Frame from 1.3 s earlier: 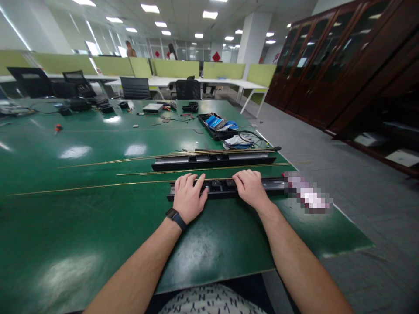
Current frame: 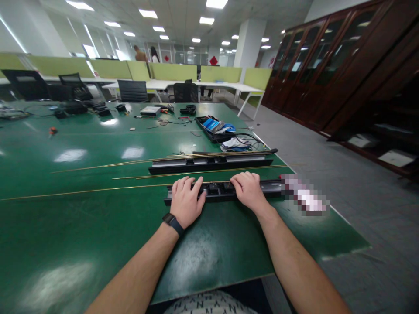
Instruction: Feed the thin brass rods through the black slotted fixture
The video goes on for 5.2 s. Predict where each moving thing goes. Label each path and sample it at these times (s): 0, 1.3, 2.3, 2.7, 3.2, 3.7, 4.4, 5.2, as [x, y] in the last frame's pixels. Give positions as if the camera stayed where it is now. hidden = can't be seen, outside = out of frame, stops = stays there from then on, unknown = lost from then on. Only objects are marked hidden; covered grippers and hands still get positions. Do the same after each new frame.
thin brass rod: [137, 187] [142, 186] [144, 186] [145, 186] [147, 185] [149, 186] [152, 185] [154, 185]

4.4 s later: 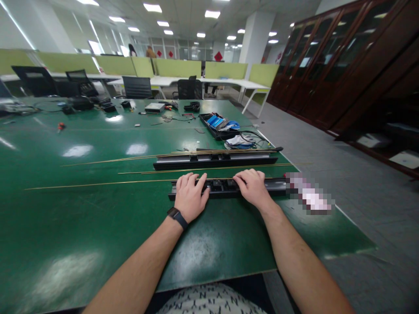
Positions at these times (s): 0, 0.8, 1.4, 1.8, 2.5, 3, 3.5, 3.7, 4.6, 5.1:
thin brass rod: [156, 181] [159, 180] [160, 181] [162, 181] [163, 181] [163, 181] [166, 181] [167, 181] [170, 180] [171, 180]

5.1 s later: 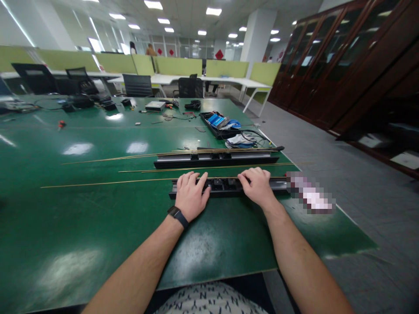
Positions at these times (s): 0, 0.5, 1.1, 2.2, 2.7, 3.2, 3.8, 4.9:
thin brass rod: [172, 179] [173, 179] [176, 179] [177, 179] [179, 179] [180, 179] [183, 179] [187, 179]

